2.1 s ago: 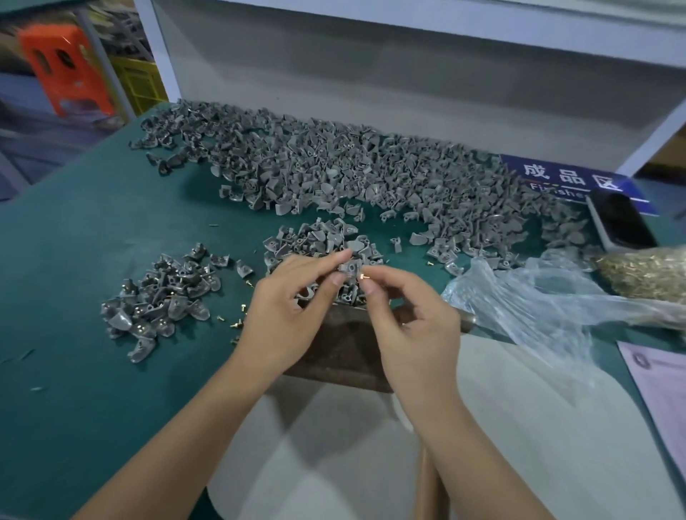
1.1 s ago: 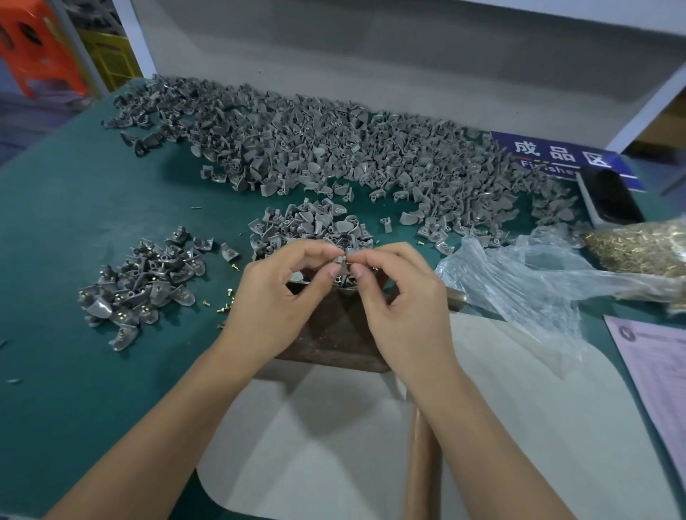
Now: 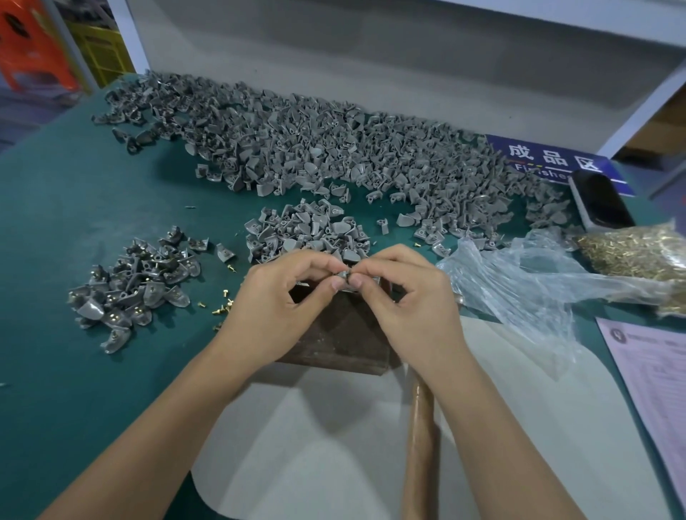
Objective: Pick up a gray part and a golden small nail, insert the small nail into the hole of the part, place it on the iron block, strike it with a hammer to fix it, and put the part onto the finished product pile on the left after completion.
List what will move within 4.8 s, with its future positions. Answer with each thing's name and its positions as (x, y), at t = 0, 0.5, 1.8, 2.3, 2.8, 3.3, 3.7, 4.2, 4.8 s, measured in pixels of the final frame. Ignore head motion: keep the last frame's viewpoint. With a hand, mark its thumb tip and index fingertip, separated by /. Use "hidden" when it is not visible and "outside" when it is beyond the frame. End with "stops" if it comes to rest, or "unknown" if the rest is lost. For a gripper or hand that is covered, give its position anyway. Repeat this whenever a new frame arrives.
small gray part: (344, 279) (344, 282) (349, 313) (350, 313) (349, 312) stops
small golden nail: (348, 276) (347, 279) (350, 311) (350, 310) (350, 309) stops
hammer with wooden handle: (422, 413) (422, 413) (437, 439) outside outside outside (354, 519) (357, 510) (388, 484)
left hand: (341, 277)/(349, 266) (340, 281)/(348, 272) (343, 311)/(341, 310) (337, 312)/(333, 311) (338, 313)/(335, 314) (335, 313)/(333, 313) stops
right hand: (357, 277)/(351, 275) (357, 281)/(351, 279) (421, 365)/(441, 382) (402, 381)/(360, 362) (413, 382)/(368, 352) (394, 384)/(351, 357) (400, 380)/(357, 354) (394, 392)/(353, 360) (419, 382)/(374, 354)

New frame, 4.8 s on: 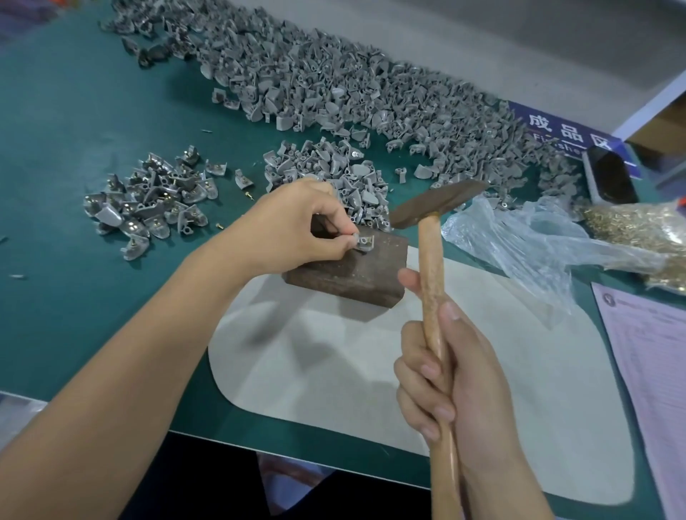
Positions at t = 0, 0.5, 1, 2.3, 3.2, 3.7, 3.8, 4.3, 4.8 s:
small gray part: (363, 243) (366, 242) (358, 236) (372, 202) (366, 211) stops
small golden nail: (364, 241) (367, 239) hidden (382, 202) (370, 209) stops
hammer with wooden handle: (437, 345) (464, 349) (479, 353) stops
left hand: (351, 242)/(354, 240) (354, 239)/(353, 239) (348, 238)/(346, 237) (360, 211)/(360, 198) (356, 214)/(364, 201) (355, 218)/(360, 208) (356, 218)/(359, 209) (359, 218)/(361, 205) (360, 214)/(364, 203)
right hand: (441, 301)/(397, 276) (440, 280)/(456, 265) (362, 231)/(358, 236) (387, 204)/(386, 193) (376, 214)/(375, 214) (382, 216)/(379, 217) (381, 218)/(376, 218) (375, 216)/(371, 214) (379, 215)/(372, 206)

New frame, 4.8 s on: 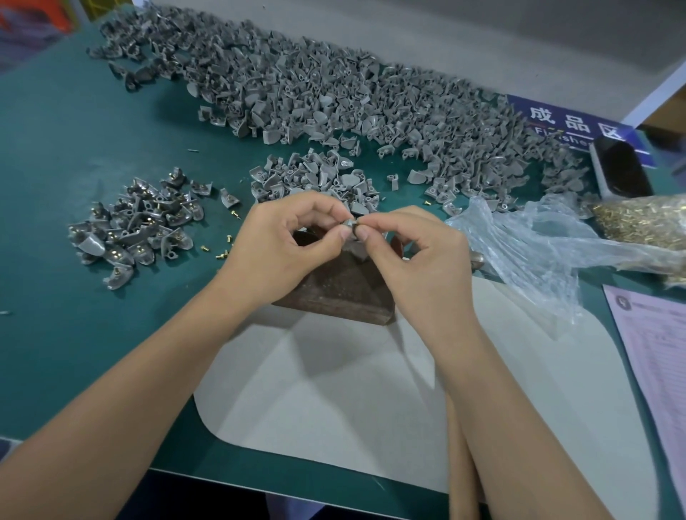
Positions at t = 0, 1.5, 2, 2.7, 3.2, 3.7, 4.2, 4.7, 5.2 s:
small gray part: (352, 227) (357, 262) (355, 262) (354, 261) (353, 260) (352, 261) (355, 259) (353, 237) (355, 227)
small golden nail: (355, 225) (359, 259) (356, 259) (354, 257) (353, 257) (353, 257) (356, 256) (374, 223) (375, 227)
hammer with wooden handle: (453, 399) (453, 399) (465, 398) (407, 402) (400, 398) (421, 385) (438, 410) stops
left hand: (345, 230)/(347, 218) (348, 256)/(343, 256) (346, 260)/(342, 262) (346, 257)/(345, 256) (344, 256)/(343, 256) (345, 256)/(342, 257) (344, 260)/(343, 257) (339, 236)/(341, 231) (347, 234)/(347, 220)
right hand: (364, 230)/(356, 222) (426, 309)/(466, 318) (446, 314)/(412, 309) (419, 316)/(376, 293) (414, 317)/(370, 290) (427, 315)/(402, 293) (381, 262)/(379, 239) (382, 225)/(376, 217) (379, 239)/(379, 216)

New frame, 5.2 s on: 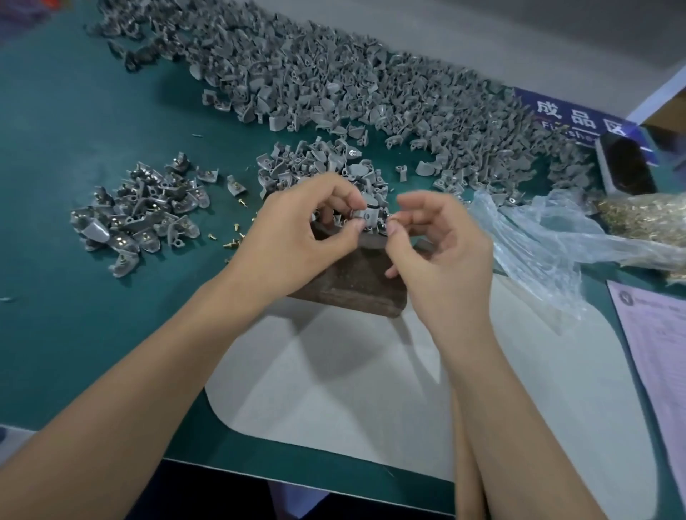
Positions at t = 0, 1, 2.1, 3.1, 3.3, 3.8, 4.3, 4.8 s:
small golden nail: (389, 218) (377, 218) stops
right hand: (392, 230)/(393, 207) (385, 223)/(381, 214) (385, 227)/(382, 223) (388, 227)/(386, 234) (385, 228)/(383, 231) (384, 226)/(378, 223) (381, 228)/(375, 226) (387, 227)/(383, 226)

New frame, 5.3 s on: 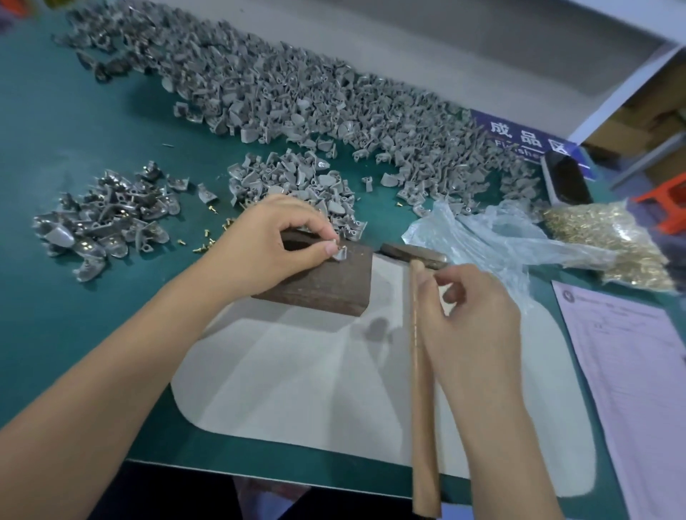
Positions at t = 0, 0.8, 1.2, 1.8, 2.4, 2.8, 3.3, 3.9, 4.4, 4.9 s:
small gray part: (340, 252) (337, 250) (336, 251) (336, 251) (340, 251) (333, 248) (338, 246) (345, 235) (343, 231) (343, 237)
small golden nail: (340, 248) (337, 247) (336, 249) (337, 248) (341, 247) (336, 245) (341, 244) (345, 238) stops
hammer with wooden handle: (422, 362) (408, 347) (394, 355) (395, 345) (401, 393) stops
left hand: (333, 247)/(333, 243) (327, 253)/(323, 248) (328, 251)/(322, 248) (327, 250)/(322, 246) (328, 249)/(328, 243) (330, 250)/(331, 242) (333, 244)/(333, 239) (335, 236)/(334, 224) (339, 234)/(336, 222) (340, 241)/(338, 229)
right hand: (427, 270)/(431, 281) (405, 297)/(369, 309) (386, 309)/(361, 334) (398, 308)/(367, 318) (370, 254)/(371, 232) (346, 246)/(339, 241) (350, 246)/(342, 244) (367, 238)/(360, 227) (359, 239)/(355, 234) (360, 240)/(355, 237)

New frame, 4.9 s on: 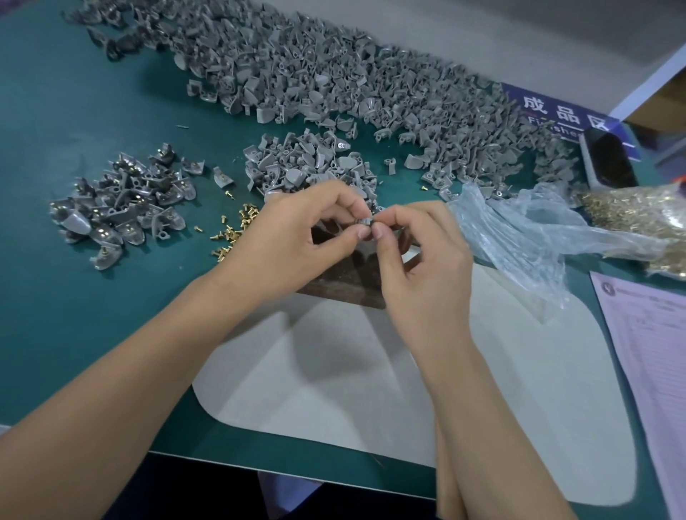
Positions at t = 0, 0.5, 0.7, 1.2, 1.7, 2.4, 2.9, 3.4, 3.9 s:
small gray part: (367, 224) (367, 227) (366, 229) (365, 230) (371, 220) (365, 243) stops
small golden nail: (372, 222) (372, 226) (373, 227) (373, 223) (374, 219) (367, 240) stops
hammer with wooden handle: (441, 405) (441, 405) (441, 405) (441, 405) (441, 405) (469, 359) (429, 363) (418, 365) (418, 367)
left hand: (364, 228)/(362, 216) (363, 230)/(362, 219) (362, 233)/(364, 221) (356, 236)/(362, 224) (358, 222)/(358, 211) (355, 243)/(352, 240) (357, 242)/(355, 237) stops
right hand: (385, 227)/(380, 224) (390, 229)/(380, 223) (386, 230)/(377, 225) (384, 231)/(383, 229) (392, 223)/(380, 212) (447, 281)/(441, 294) (421, 272)/(374, 269) (413, 275)/(371, 271) (412, 273)/(370, 268)

